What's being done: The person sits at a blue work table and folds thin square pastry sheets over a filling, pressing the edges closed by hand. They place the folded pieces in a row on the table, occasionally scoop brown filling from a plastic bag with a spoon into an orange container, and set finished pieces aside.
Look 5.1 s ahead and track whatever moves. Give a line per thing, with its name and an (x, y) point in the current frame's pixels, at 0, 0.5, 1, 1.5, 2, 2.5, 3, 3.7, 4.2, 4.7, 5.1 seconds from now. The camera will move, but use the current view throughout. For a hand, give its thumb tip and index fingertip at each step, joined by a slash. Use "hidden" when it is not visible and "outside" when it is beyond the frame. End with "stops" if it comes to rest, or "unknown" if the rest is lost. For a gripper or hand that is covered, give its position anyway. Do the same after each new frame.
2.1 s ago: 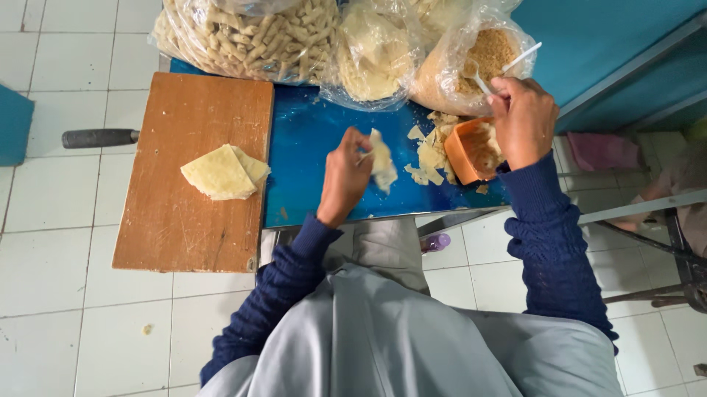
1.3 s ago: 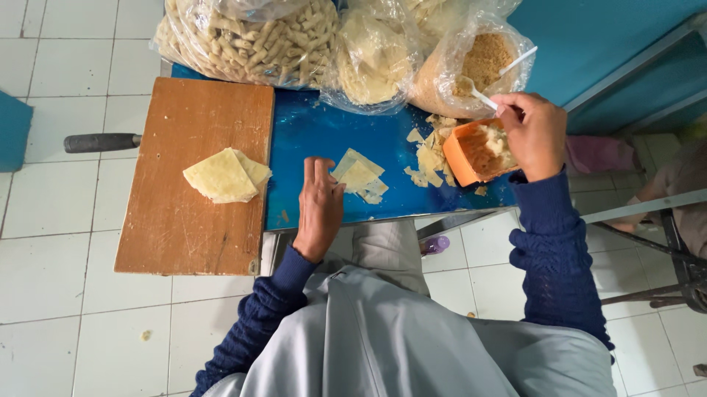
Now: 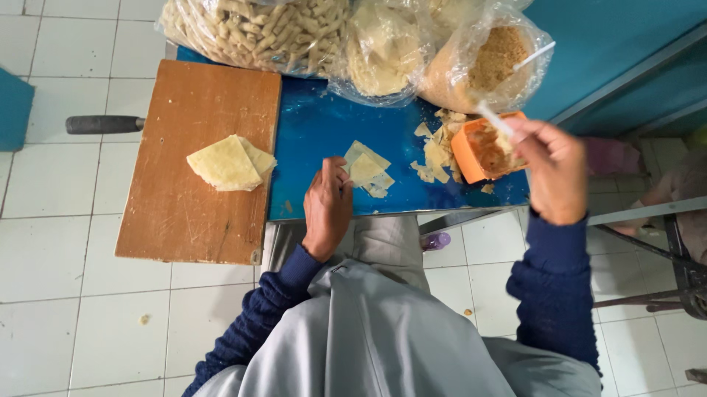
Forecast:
white plastic spoon: (492, 117) (393, 175) (393, 173) (396, 172) (481, 129) (496, 91) stops
left hand: (346, 181)/(342, 162) (349, 177)/(343, 158) (357, 174)/(354, 156) (360, 179)/(358, 157) (359, 187)/(361, 165) (355, 178)/(359, 165) (356, 178)/(361, 169) (357, 182)/(364, 172) (371, 193)/(369, 174) (362, 171)/(361, 171) (362, 176)/(362, 173)
right hand: (515, 139)/(508, 125) (422, 182)/(414, 175) (422, 176)/(412, 172) (423, 176)/(416, 170) (503, 151)/(498, 137) (456, 143)/(456, 128) (396, 177)/(396, 175) (382, 185)/(379, 175) (376, 169)/(376, 165) (374, 185)/(373, 173) (373, 171)/(374, 168)

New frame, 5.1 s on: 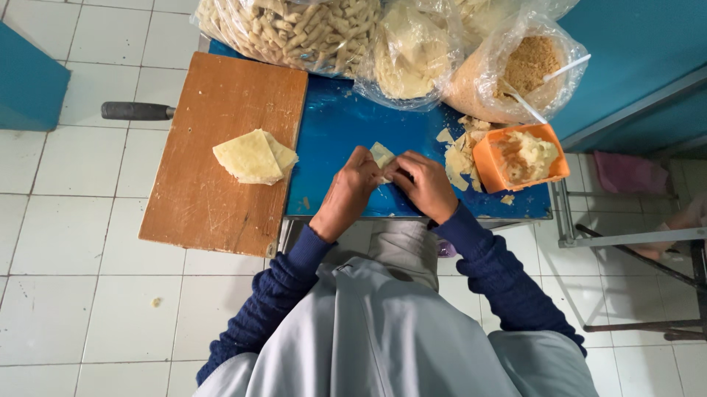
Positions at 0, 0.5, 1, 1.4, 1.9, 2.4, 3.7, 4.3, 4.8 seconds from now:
thin ragged pastry sheet: (383, 168) (383, 170) (382, 167) (383, 169) (381, 169) (381, 170) (383, 151) (414, 86) hidden
thin triangular pastry sheet: hidden hidden hidden hidden hidden hidden (381, 167) (381, 167) (415, 152)
left hand: (378, 178)/(379, 175) (372, 172)/(374, 172) (376, 170)/(377, 170) (371, 173)/(377, 166) (379, 180)/(379, 167) (376, 179)/(378, 168) (369, 175)/(360, 163) (373, 165)/(367, 159) (408, 154)/(408, 139)
right hand: (390, 174)/(391, 171) (387, 182)/(391, 174) (388, 176)/(391, 168) (387, 175)/(390, 169) (388, 173)/(392, 167) (388, 172)/(388, 166) (394, 160)/(385, 142) (423, 74)/(411, 68) outside/(513, 1)

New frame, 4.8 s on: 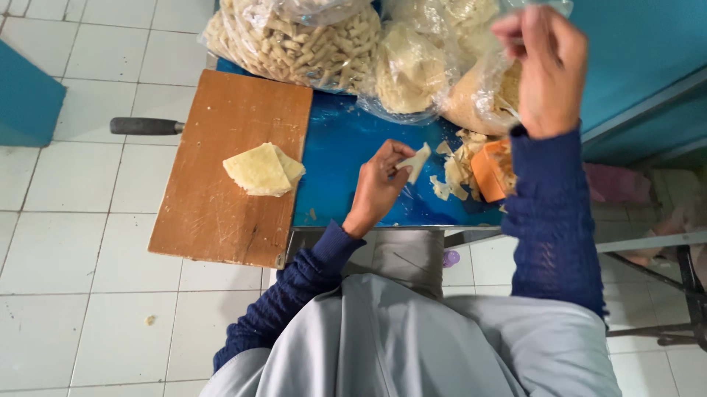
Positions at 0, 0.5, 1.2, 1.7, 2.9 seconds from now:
white plastic spoon: (515, 115) (513, 115) (531, 106) (448, 148) (391, 185)
thin triangular pastry sheet: (416, 163) (390, 184) (380, 187) stops
left hand: (408, 165)/(408, 151) (370, 184)/(373, 163) (360, 188)/(363, 164) (358, 191)/(359, 167) (360, 191)/(360, 176)
right hand: (524, 16)/(506, 23) (523, 125)/(527, 116) (553, 118)/(549, 110) (476, 159)/(469, 152) (414, 185)/(409, 181)

